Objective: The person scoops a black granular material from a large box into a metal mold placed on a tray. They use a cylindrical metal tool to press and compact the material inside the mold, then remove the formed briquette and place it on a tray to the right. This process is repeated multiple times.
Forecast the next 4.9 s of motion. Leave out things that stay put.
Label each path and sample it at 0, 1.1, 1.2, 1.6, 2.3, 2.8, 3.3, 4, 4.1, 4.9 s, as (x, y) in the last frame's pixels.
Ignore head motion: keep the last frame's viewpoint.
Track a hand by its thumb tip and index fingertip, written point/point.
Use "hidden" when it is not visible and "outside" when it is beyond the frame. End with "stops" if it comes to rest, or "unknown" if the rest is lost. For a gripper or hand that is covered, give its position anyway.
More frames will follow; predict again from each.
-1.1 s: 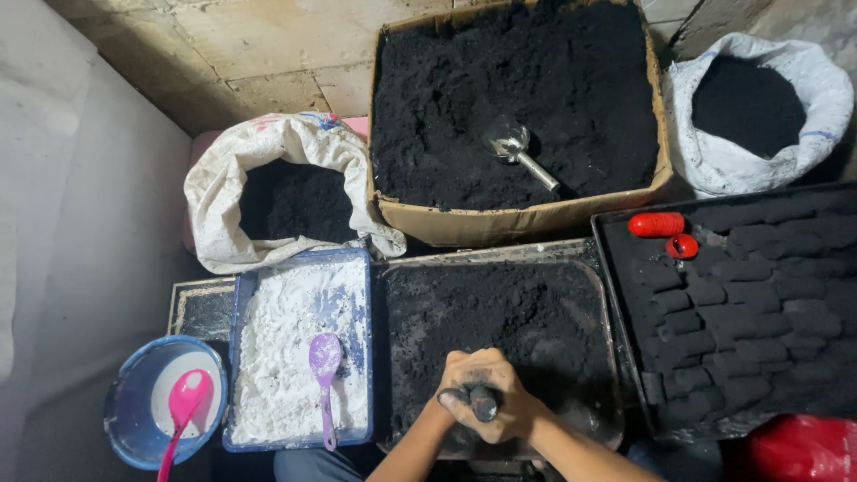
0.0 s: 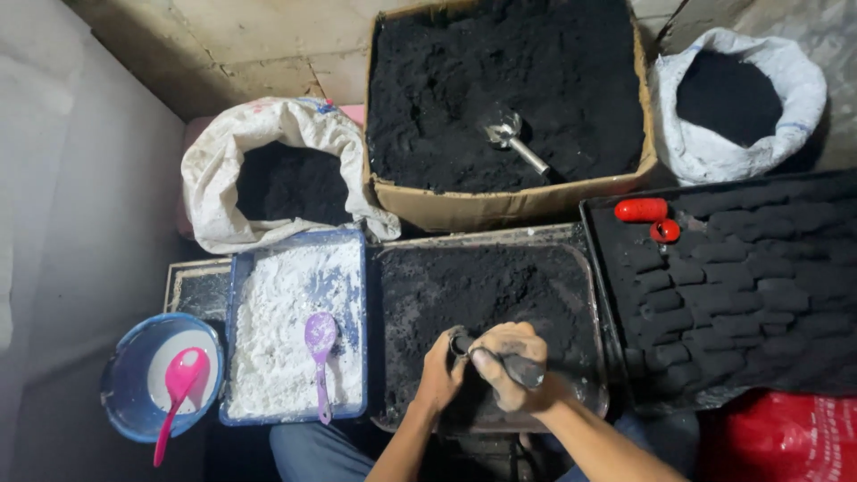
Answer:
dark cylindrical metal pressing rod: (512, 366) (482, 340) (485, 341) (497, 342) (491, 334) (483, 330) (499, 331) (491, 359) (477, 369) (489, 345)
left hand: (466, 351)/(464, 330) (480, 330)/(467, 348) (480, 331)/(466, 348) (476, 328)/(461, 345) (472, 330)/(465, 344) (484, 342)/(470, 326) (475, 353)/(466, 339) (476, 354)/(472, 350) (475, 351)/(470, 347) (473, 350)/(470, 339)
right hand: (476, 350)/(500, 375) (445, 325)/(470, 351) (446, 328)/(469, 353) (457, 348)/(498, 358) (450, 334)/(487, 356) (451, 344)/(463, 365) (460, 323)/(483, 355) (455, 328)/(471, 355) (451, 325)/(463, 352) (450, 334)/(458, 337)

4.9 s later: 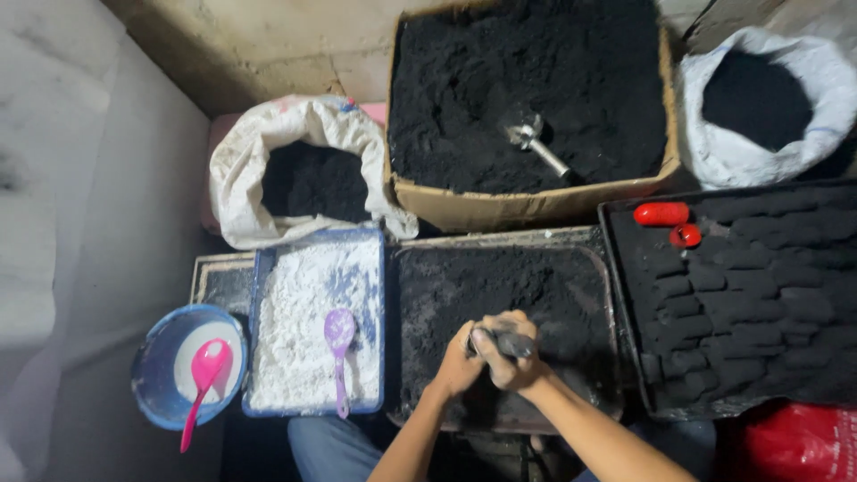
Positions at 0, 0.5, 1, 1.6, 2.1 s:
dark cylindrical metal pressing rod: (508, 344) (532, 402) (530, 415) (527, 426) (525, 424)
left hand: (489, 349)/(487, 337) (482, 329)/(469, 351) (472, 330)/(466, 337) (471, 339)/(471, 338) (469, 337)/(474, 338)
right hand: (470, 332)/(477, 335) (560, 435)/(524, 397) (557, 449)/(552, 431) (552, 461)/(547, 439) (547, 460)/(541, 445)

